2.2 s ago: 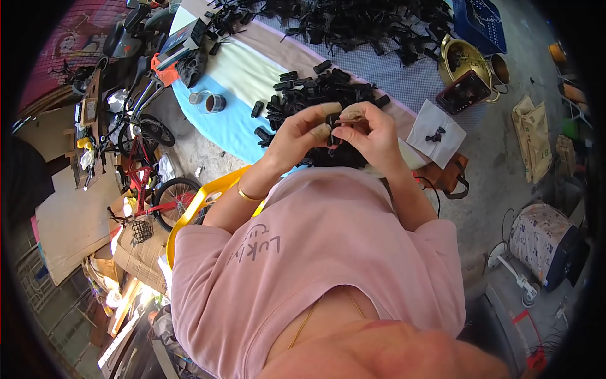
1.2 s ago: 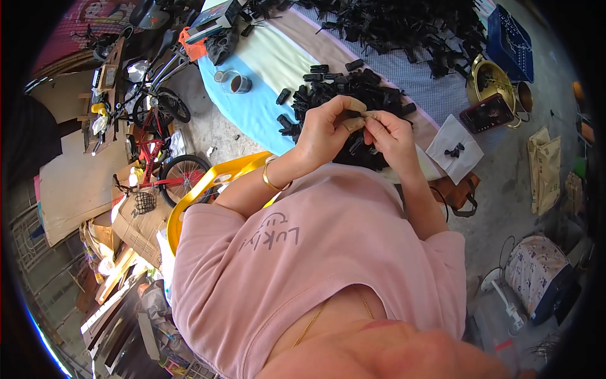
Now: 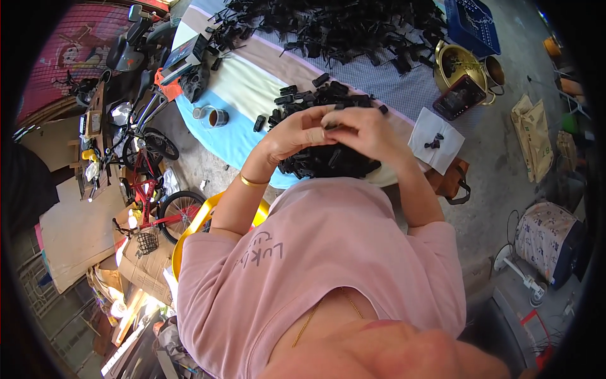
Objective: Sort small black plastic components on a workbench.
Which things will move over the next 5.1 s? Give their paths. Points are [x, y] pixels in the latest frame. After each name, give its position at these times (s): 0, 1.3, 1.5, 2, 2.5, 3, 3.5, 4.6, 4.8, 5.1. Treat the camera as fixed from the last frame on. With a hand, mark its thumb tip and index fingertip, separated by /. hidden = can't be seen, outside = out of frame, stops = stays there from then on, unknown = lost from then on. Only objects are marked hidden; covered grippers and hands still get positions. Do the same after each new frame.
small black plastic component: [330, 126] [321, 128] [323, 126] [336, 151] [333, 134] [326, 130] hidden [402, 76] stops
small black plastic component: hidden hidden hidden hidden hidden hidden hidden [325, 138] [325, 118] [324, 122]
small thin metal tool: hidden hidden hidden hidden hidden [335, 131] [375, 131] hidden hidden hidden
left hand: [327, 130]/[338, 107] [330, 133]/[328, 124] [330, 134]/[326, 115] [326, 177]/[337, 130] [335, 148]/[321, 142] [332, 138]/[328, 125] [320, 131]/[321, 119] [323, 136]/[336, 120] [330, 131]/[330, 107] [335, 132]/[329, 114]
right hand: [337, 130]/[332, 118] [335, 128]/[328, 128] [335, 127]/[330, 127] [341, 149]/[344, 142] [343, 134]/[339, 123] [337, 133]/[335, 134] [357, 95]/[359, 94] [345, 145]/[335, 124] [353, 122]/[347, 113] [338, 125]/[331, 125]

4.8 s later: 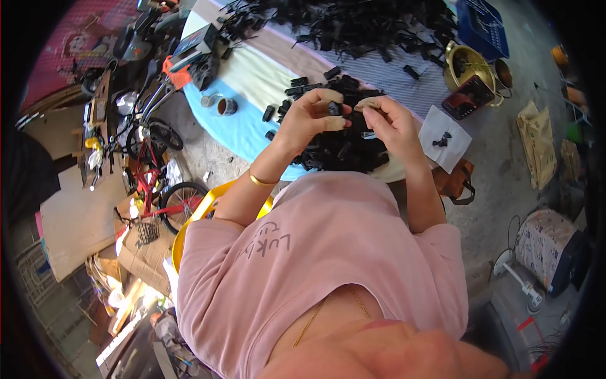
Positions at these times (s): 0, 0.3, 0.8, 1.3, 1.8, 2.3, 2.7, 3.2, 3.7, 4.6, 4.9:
small black plastic component: [335, 109] [334, 112] [333, 123] [328, 127] [330, 117] [329, 123] [335, 130] [347, 149] [342, 122] hidden hidden
small thin metal tool: hidden hidden hidden hidden hidden [346, 123] [355, 123] [364, 136] [350, 119] [391, 71] [381, 76]
left hand: [340, 122]/[340, 98] [345, 122]/[339, 105] [343, 132]/[334, 114] [332, 129]/[330, 123] [325, 122]/[329, 109] [328, 125]/[329, 112] [341, 144]/[340, 103] [341, 153]/[342, 143] [342, 124]/[341, 103] [332, 121]/[329, 102] [334, 126]/[334, 104]
right hand: [363, 113]/[357, 104] [348, 116]/[341, 116] [348, 124]/[345, 123] [340, 124]/[333, 126] [345, 120]/[338, 120] [342, 127]/[340, 121] [345, 133]/[349, 122] [356, 143]/[351, 133] [357, 119]/[352, 118] [387, 71]/[394, 65] [407, 74]/[413, 73]

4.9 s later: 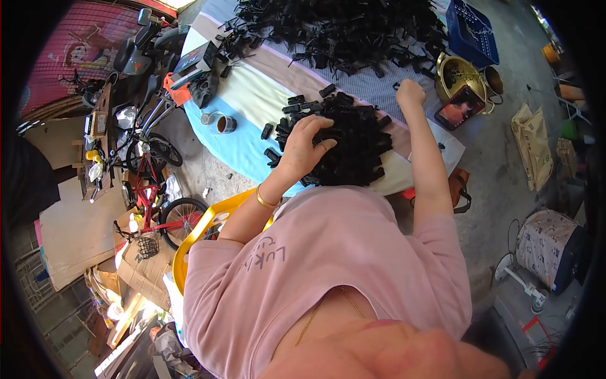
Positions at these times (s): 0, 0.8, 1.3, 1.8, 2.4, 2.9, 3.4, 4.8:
small black plastic component: hidden [326, 118] [325, 128] [338, 137] [337, 152] [335, 132] [328, 135] hidden
small thin metal tool: [375, 92] [336, 120] [345, 126] [354, 132] hidden hidden hidden [343, 136]
left hand: [330, 142]/[330, 121] [338, 129]/[334, 109] [334, 133]/[331, 121] [338, 162]/[342, 117] [340, 162]/[332, 154] [340, 143]/[332, 124] [329, 141]/[327, 126] [335, 165]/[353, 126]
right hand: [400, 88]/[406, 86] [341, 121]/[334, 122] [338, 126]/[331, 127] [347, 144]/[348, 134] [341, 156]/[338, 149] [345, 136]/[343, 138] [333, 134]/[331, 140] [344, 144]/[337, 138]

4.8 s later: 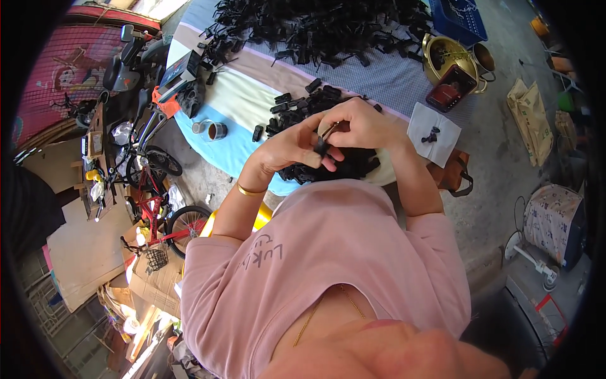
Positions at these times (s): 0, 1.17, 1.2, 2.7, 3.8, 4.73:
small black plastic component: [322, 148] [306, 130] [305, 131] [326, 147] hidden hidden
small thin metal tool: [330, 131] hidden hidden hidden [336, 70] hidden
left hand: [323, 162]/[341, 120] [316, 137]/[316, 123] [316, 138]/[316, 124] [328, 154]/[323, 148] [312, 137]/[301, 120] [315, 131]/[338, 127]
right hand: [333, 139]/[325, 134] [318, 130]/[315, 135] [318, 130]/[314, 135] [333, 139]/[327, 134] [329, 76]/[334, 65] [341, 131]/[325, 119]

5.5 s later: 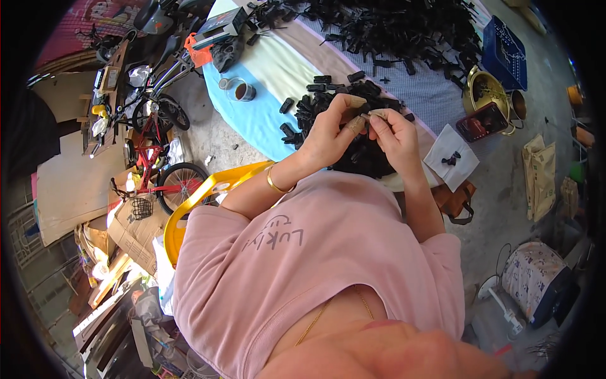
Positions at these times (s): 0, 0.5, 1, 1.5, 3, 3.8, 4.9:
small black plastic component: [361, 116] [363, 123] [367, 134] [361, 121] [378, 68] [364, 65] [364, 65]
small black plastic component: hidden hidden hidden hidden [337, 109] [366, 112] [360, 124]
small thin metal tool: [367, 117] [376, 126] [385, 136] [371, 127] hidden [381, 115] [373, 123]
left hand: [362, 123]/[359, 106] [363, 126]/[363, 111] [361, 122]/[371, 110] [366, 135]/[368, 113] [339, 110]/[343, 103] [352, 121]/[359, 109] [355, 134]/[353, 123]
right hand: [374, 118]/[367, 119] [374, 124]/[365, 127] [374, 141]/[380, 130] [378, 129]/[371, 129] [381, 74]/[385, 67] [377, 118]/[375, 102] [364, 132]/[362, 114]

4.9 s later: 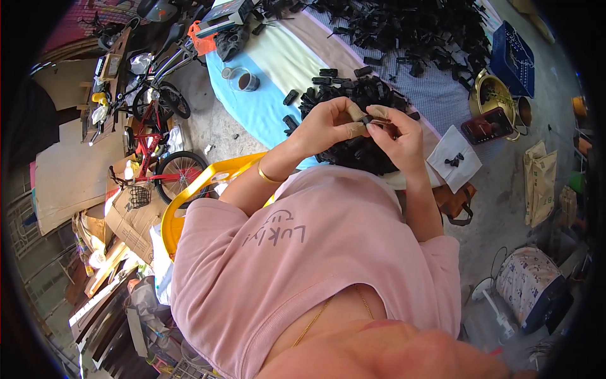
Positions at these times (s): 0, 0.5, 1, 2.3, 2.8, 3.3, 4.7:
small black plastic component: [366, 120] [359, 123] [361, 121] [359, 118] [351, 120] [402, 60] hidden
small black plastic component: hidden hidden hidden hidden hidden [344, 111] [366, 129]
small thin metal tool: [380, 120] [379, 127] [374, 121] [376, 125] [368, 125] hidden [379, 126]
left hand: [361, 131]/[359, 119] [363, 131]/[366, 116] [361, 121]/[364, 110] [358, 126]/[366, 111] [349, 127]/[355, 117] [343, 115]/[350, 109] [361, 137]/[362, 129]
right hand: [371, 129]/[369, 111] [371, 129]/[372, 110] [370, 122]/[371, 107] [368, 127]/[366, 121] [361, 128]/[360, 123] [408, 64]/[409, 57] [370, 134]/[367, 118]

